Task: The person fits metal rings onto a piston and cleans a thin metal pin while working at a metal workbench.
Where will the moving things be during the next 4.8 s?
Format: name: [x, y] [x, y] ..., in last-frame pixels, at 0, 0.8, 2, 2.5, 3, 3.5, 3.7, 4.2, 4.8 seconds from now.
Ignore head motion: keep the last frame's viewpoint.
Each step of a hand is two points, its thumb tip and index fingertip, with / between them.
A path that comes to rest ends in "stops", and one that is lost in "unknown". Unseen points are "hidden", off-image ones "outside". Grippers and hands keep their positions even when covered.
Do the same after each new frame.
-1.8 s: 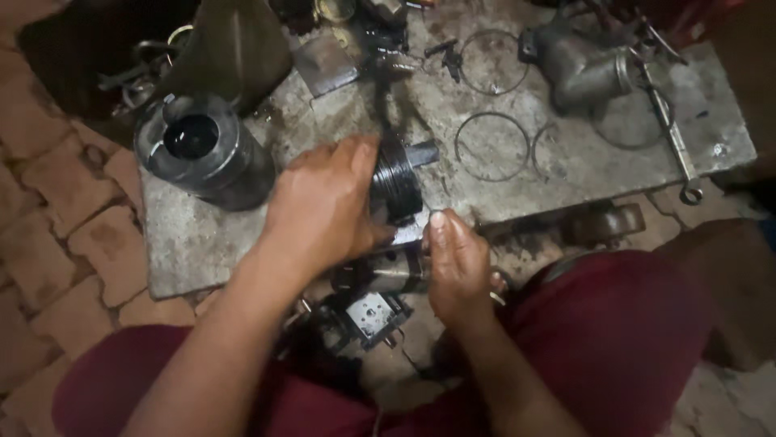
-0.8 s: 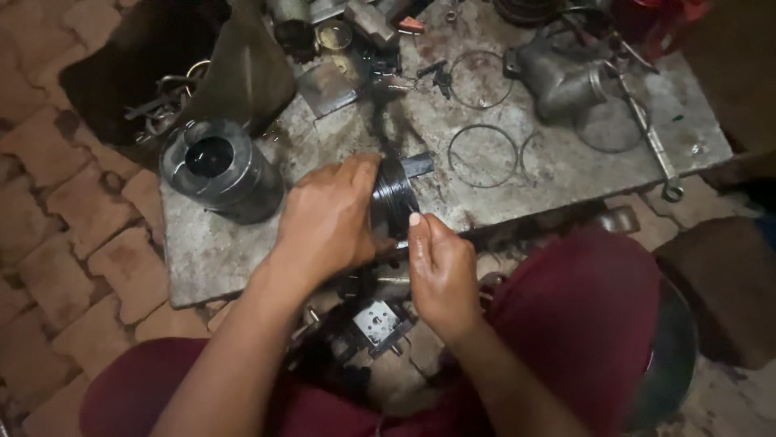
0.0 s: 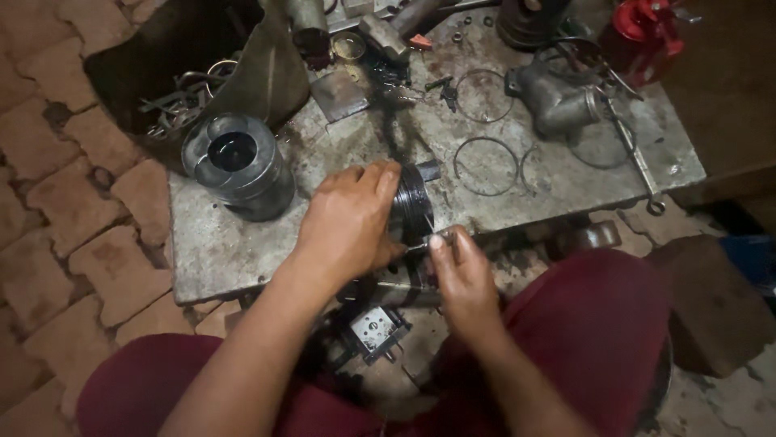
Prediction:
thin curved metal pin (piston ring piece): [430, 227] [472, 234] [450, 253] [428, 222] [449, 179] [446, 183] [453, 184] [457, 181] [435, 205]
right hand: [434, 241]/[431, 256] [472, 247]/[470, 233] [470, 254]/[453, 236] [479, 223]/[464, 206] [470, 182]/[456, 162] [459, 198]/[454, 170] [475, 202]/[466, 175] [483, 197]/[478, 175] [436, 220]/[449, 210]

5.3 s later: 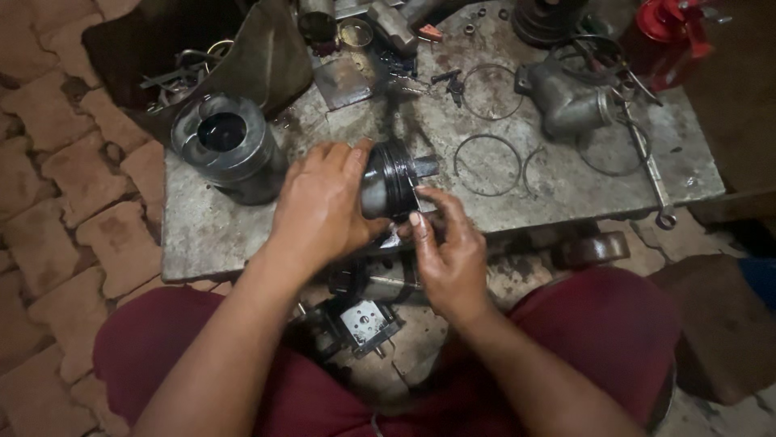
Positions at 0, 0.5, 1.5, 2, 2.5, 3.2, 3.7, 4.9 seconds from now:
thin curved metal pin (piston ring piece): [415, 203] [408, 196] [420, 188] [415, 189] [409, 179] [411, 183] [413, 181] [413, 191]
right hand: [416, 217]/[421, 194] [413, 211]/[415, 186] [423, 202]/[429, 175] [415, 216]/[421, 190] [413, 202]/[416, 181] [412, 194]/[410, 199] [416, 195]/[405, 219] [417, 202]/[410, 228]

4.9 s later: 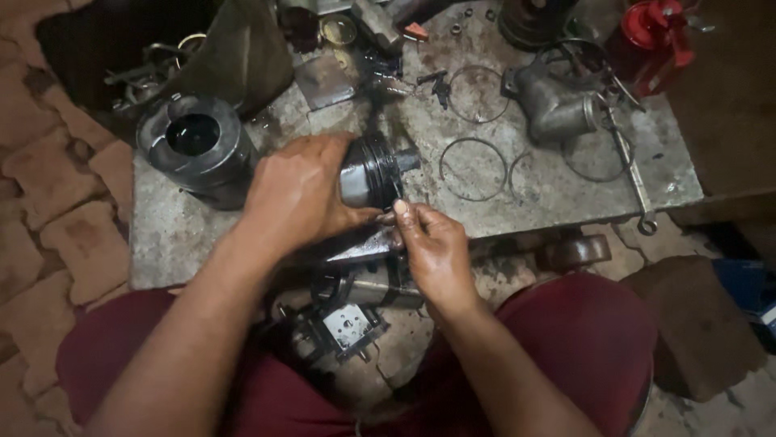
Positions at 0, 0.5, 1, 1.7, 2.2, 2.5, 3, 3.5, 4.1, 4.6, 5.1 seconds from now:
thin curved metal pin (piston ring piece): [396, 193] [394, 175] [398, 187] [398, 184] [396, 188] [399, 183] [396, 180] [401, 189] [396, 176] [398, 191] [404, 193]
right hand: [400, 204]/[393, 230] [394, 187]/[383, 208] [401, 202]/[387, 220] [400, 196]/[395, 207] [397, 201]/[390, 215] [399, 196]/[392, 209] [400, 195]/[394, 213] [400, 204]/[395, 219] [400, 190]/[392, 205] [399, 206]/[393, 224] [403, 206]/[397, 222]

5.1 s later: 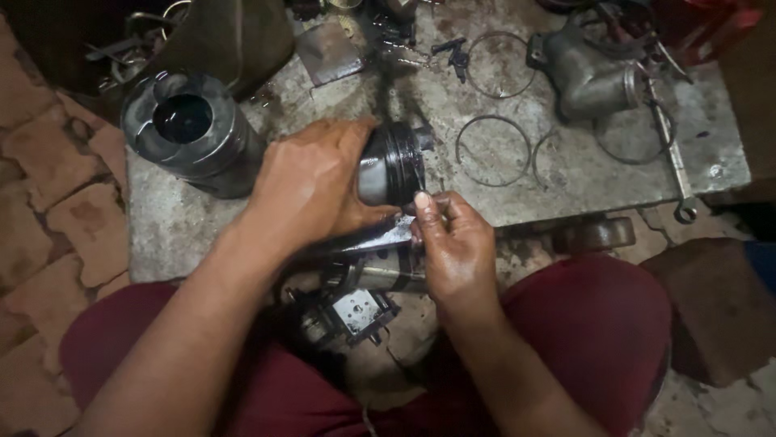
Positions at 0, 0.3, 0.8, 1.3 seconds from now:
thin curved metal pin (piston ring piece): [421, 183] [417, 174] [408, 161] [426, 184]
right hand: [419, 198]/[413, 215] [418, 188]/[410, 204] [408, 170]/[403, 191] [428, 199]/[422, 221]

